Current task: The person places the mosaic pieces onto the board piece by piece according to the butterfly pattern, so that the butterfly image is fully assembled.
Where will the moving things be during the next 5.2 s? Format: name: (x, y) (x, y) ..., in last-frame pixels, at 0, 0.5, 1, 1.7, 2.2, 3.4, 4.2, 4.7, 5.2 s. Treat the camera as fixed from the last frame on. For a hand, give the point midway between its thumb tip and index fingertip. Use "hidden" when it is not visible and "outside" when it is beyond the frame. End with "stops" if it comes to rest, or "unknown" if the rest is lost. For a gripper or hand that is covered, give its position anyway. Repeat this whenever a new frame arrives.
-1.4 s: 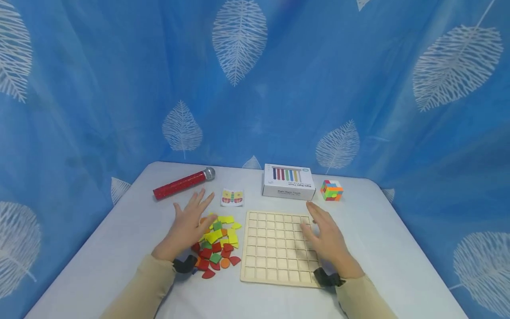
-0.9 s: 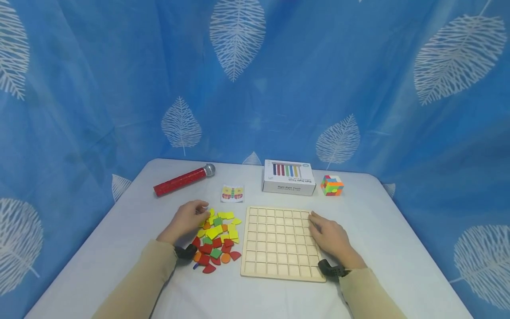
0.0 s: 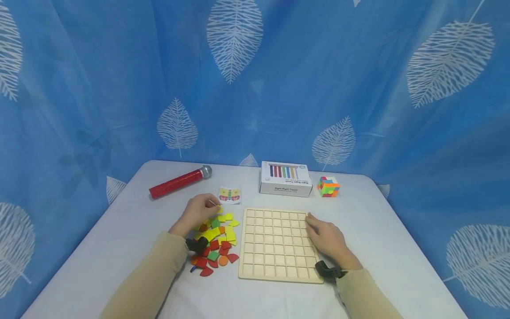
yellow mosaic tile: (218, 209) (248, 213) (254, 219) (252, 222) stops
yellow square tile: (229, 217) hidden hidden hidden hidden (230, 215) (257, 218) (259, 222) (258, 222)
left hand: (221, 208) (247, 212) (253, 219) (252, 222) (249, 216) (231, 217) (258, 218) (259, 222) (240, 213)

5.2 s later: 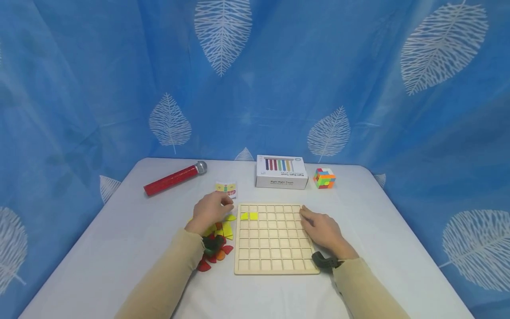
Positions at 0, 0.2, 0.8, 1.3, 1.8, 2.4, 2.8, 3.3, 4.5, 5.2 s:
yellow quarter-circle tile: (231, 218) (231, 218) (232, 216) (238, 212) (258, 214) (264, 217) stops
orange round tile: (196, 215) (196, 215) (196, 215) (196, 215) (196, 215) (196, 215) (196, 215) hidden (196, 215) (236, 212)
left hand: (235, 208) (235, 217) (236, 219) (241, 210) (259, 211) (265, 215) (263, 215) (234, 200) (199, 216) (238, 210)

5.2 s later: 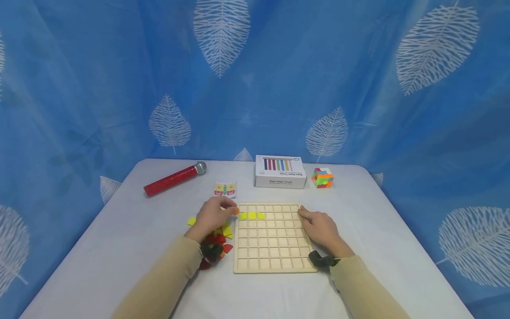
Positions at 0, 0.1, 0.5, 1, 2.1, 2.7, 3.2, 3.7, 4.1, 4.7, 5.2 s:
orange round tile: (235, 211) (244, 210) (268, 212) stops
yellow quarter-circle tile: hidden hidden hidden hidden hidden hidden (206, 215) (210, 213) (212, 211) (245, 209) (277, 210)
left hand: (238, 209) (247, 209) (270, 211) (272, 214) (211, 206) (194, 219) (206, 216) (213, 214) (212, 212) (246, 210) (278, 211)

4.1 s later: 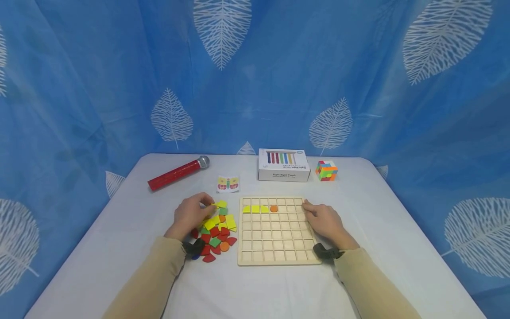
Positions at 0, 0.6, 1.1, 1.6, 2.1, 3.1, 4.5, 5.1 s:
yellow quarter-circle tile: (215, 206) (248, 204) (280, 204) (285, 208) stops
yellow square tile: (222, 205) (222, 205) (222, 205) (222, 205) (222, 205) (222, 205) (252, 199) (292, 208)
left hand: (215, 207) (250, 204) (281, 205) (286, 206) (288, 206) (278, 204) (254, 198) (293, 206)

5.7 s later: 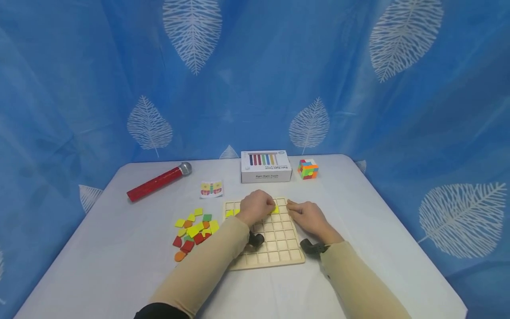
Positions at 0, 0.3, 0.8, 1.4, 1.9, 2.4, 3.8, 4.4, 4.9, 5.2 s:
yellow mosaic tile: (191, 217) (191, 217) (191, 217) (191, 217) (199, 211) (232, 213) (285, 209) stops
left hand: (276, 208) (266, 204) (194, 211) (195, 219) (201, 213) (238, 216) (284, 208) (229, 199) (198, 210) (199, 212)

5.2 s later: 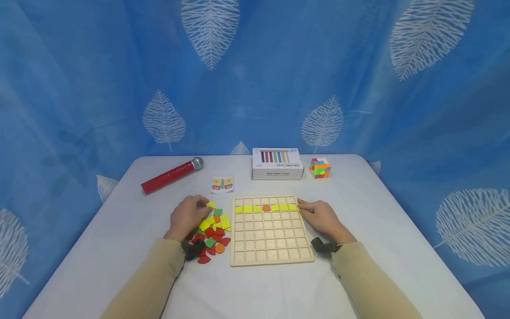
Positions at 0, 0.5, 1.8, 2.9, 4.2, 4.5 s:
yellow square tile: (210, 205) (230, 213) (237, 218) stops
orange round tile: (217, 219) hidden (216, 220) (244, 215) stops
left hand: (210, 208) (229, 211) (218, 219) (246, 216) (225, 214) (228, 221)

